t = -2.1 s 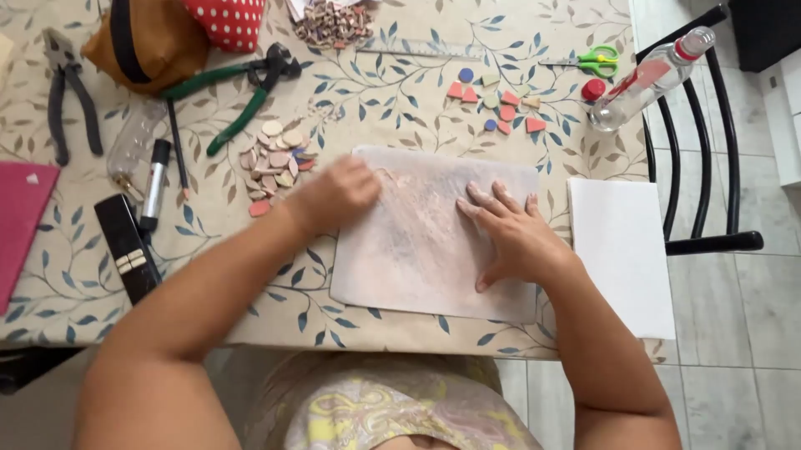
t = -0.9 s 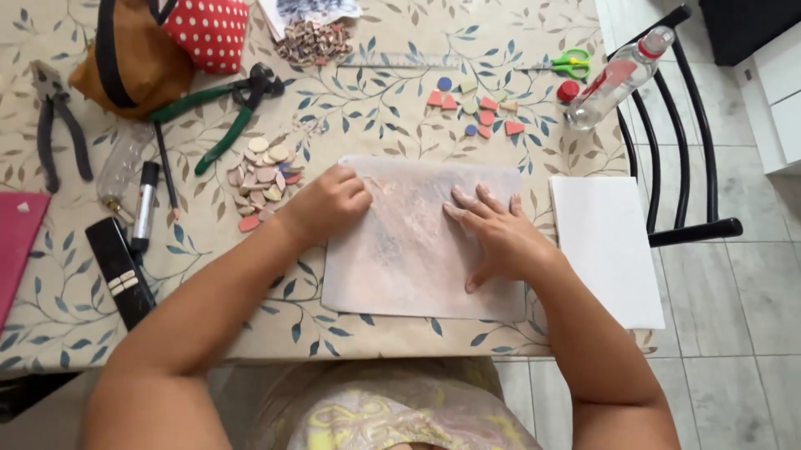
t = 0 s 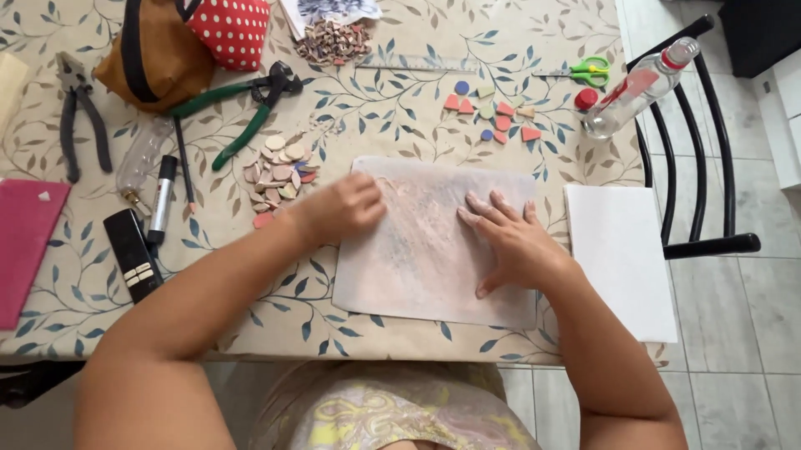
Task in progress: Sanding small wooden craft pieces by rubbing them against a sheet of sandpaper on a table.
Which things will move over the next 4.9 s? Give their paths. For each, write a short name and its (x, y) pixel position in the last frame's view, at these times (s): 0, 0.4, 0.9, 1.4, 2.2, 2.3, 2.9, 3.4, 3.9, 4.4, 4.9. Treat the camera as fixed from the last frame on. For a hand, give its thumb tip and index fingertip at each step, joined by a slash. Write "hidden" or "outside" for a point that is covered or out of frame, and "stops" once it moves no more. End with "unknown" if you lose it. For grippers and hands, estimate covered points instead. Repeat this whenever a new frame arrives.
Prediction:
left hand: (383, 207)/(372, 214) (378, 197)/(371, 207) (427, 288)/(412, 293) (406, 249)/(391, 256) (392, 198)/(393, 188) (393, 203)/(396, 190) (394, 217)/(382, 227) (382, 194)/(372, 201) (404, 227)/(387, 238) (416, 274)/(407, 282) (381, 194)/(372, 202)

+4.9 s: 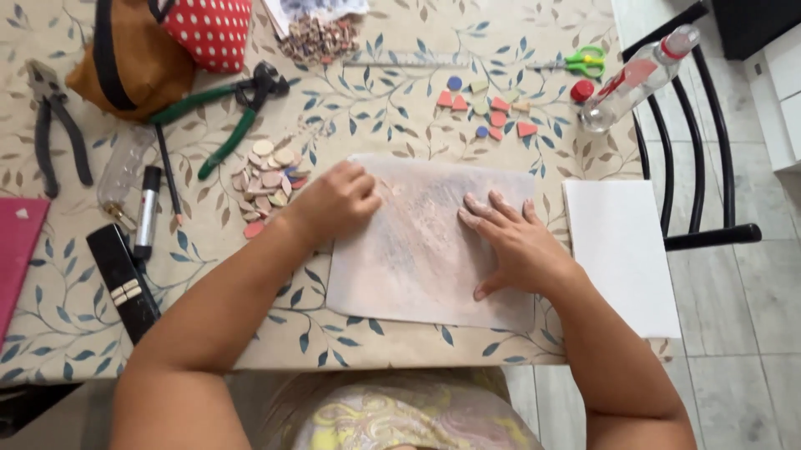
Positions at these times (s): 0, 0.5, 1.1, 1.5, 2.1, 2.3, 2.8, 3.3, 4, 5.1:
small pale green wooden piece: hidden hidden hidden (401, 223) (433, 251) (433, 255) (431, 250) (450, 222) (449, 188) (508, 225)
left hand: (375, 197)/(366, 205) (396, 229)/(379, 245) (373, 207)/(371, 214) (400, 227)/(399, 201) (429, 256)/(434, 230) (431, 258)/(431, 227) (430, 256)/(434, 223) (413, 218)/(412, 207) (407, 219)/(409, 211) (416, 234)/(417, 214)
right hand: (475, 305)/(461, 214) (475, 300)/(462, 212) (477, 303)/(462, 214) (456, 252)/(448, 215) (435, 256)/(437, 250) (433, 261)/(435, 255) (434, 257)/(434, 252) (446, 227)/(452, 214) (458, 187)/(457, 189) (513, 223)/(514, 228)

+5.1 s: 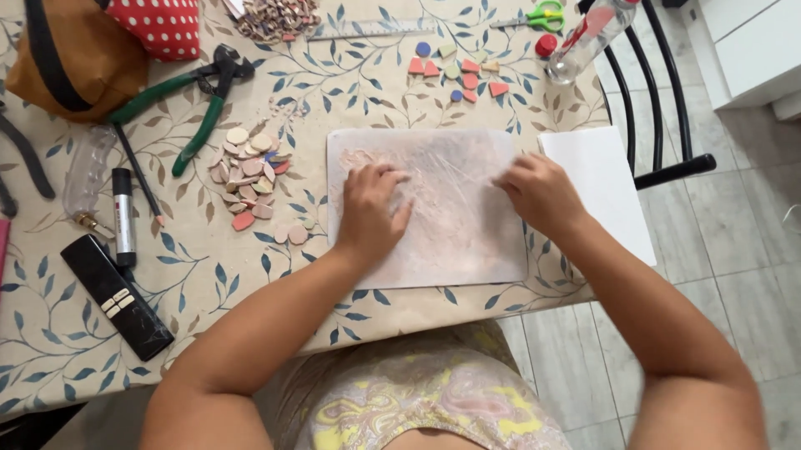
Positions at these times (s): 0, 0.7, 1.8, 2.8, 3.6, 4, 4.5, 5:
small pale green wooden piece: (496, 183) (443, 155) hidden hidden hidden hidden (453, 197) (403, 199)
left hand: (411, 201)/(409, 181) (444, 232)/(416, 176) (445, 230)/(415, 175) (443, 236)/(419, 177) (443, 235)/(418, 177) (444, 236)/(419, 178) (427, 210)/(418, 167) (404, 203)/(402, 196)
right hand: (500, 180)/(501, 185) (456, 158)/(448, 160) (447, 163)/(448, 166) (470, 194)/(468, 191) (502, 217)/(492, 217) (459, 179)/(455, 177) (461, 196)/(452, 196) (410, 198)/(407, 200)

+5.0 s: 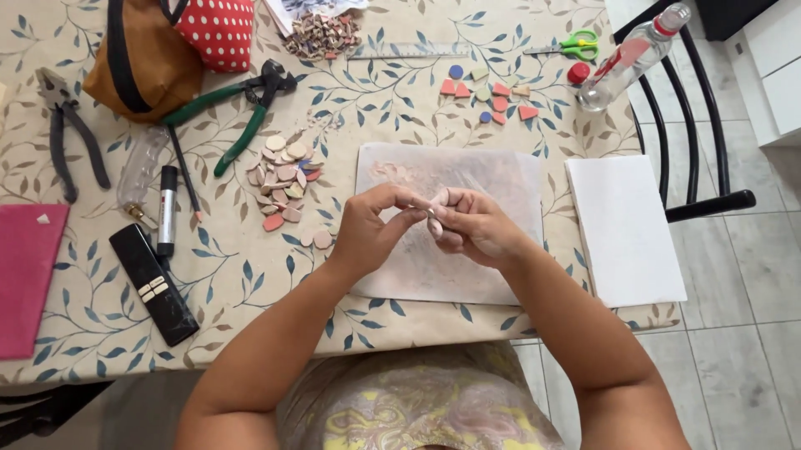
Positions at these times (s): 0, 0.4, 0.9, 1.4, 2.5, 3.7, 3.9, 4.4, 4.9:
small pale green wooden piece: (429, 210) (429, 207) (435, 209) (437, 209) (406, 249) hidden hidden hidden (376, 208)
left hand: (430, 214)/(429, 206) (425, 208)/(420, 204) (429, 212)/(427, 208) (416, 199)/(414, 200) (405, 249)/(400, 251) (394, 257)/(379, 262) (401, 276)/(384, 280) (374, 253)/(360, 257) (372, 210)/(373, 211)
right hand: (435, 210)/(433, 211) (437, 218)/(430, 210) (440, 214)/(434, 211) (445, 214)/(439, 211) (426, 293)/(413, 215) stops

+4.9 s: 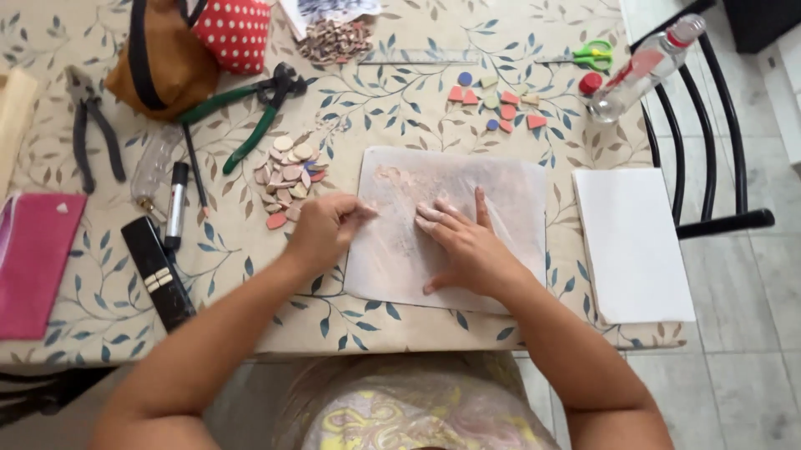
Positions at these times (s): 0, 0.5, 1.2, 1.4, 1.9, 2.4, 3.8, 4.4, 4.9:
small pale green wooden piece: (374, 214) (412, 240) (455, 210) (515, 131) (529, 113) stops
small beige wooden piece: hidden hidden hidden hidden (258, 181) (308, 179) hidden hidden hidden
left hand: (372, 215)/(373, 217) (404, 244)/(405, 216) (356, 206)/(353, 184) (231, 144)/(229, 144) (259, 192)/(265, 181) (309, 191)/(309, 181) (401, 224)/(391, 235) (433, 289)/(419, 296) (422, 265)/(407, 278)
right hand: (421, 298)/(415, 220) (418, 241)/(419, 239) (458, 208)/(458, 210) (514, 127)/(518, 128) (529, 119)/(537, 128) (468, 242)/(458, 194) (452, 311)/(427, 209) stops

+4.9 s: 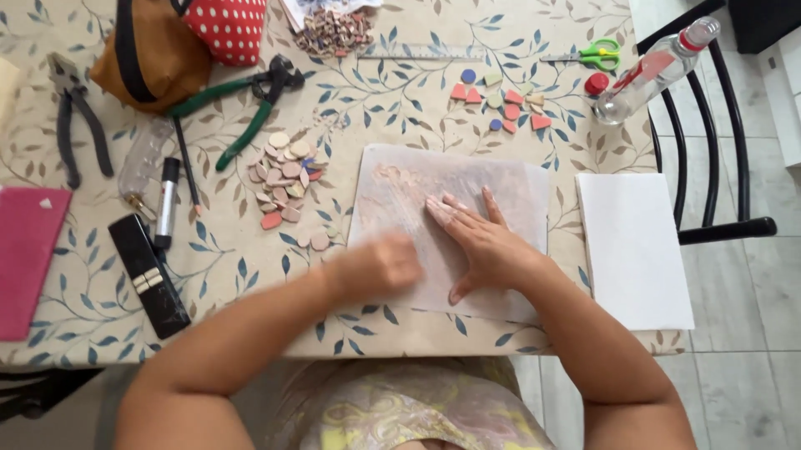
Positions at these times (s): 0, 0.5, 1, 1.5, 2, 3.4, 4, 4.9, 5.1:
left hand: (423, 270)/(408, 282) (405, 252)/(391, 260) (389, 218)/(375, 224) (431, 271)/(415, 270) (442, 294)/(422, 293) (385, 216)/(375, 222) (429, 293)/(415, 300) (393, 215)/(382, 218) (438, 283)/(426, 282)

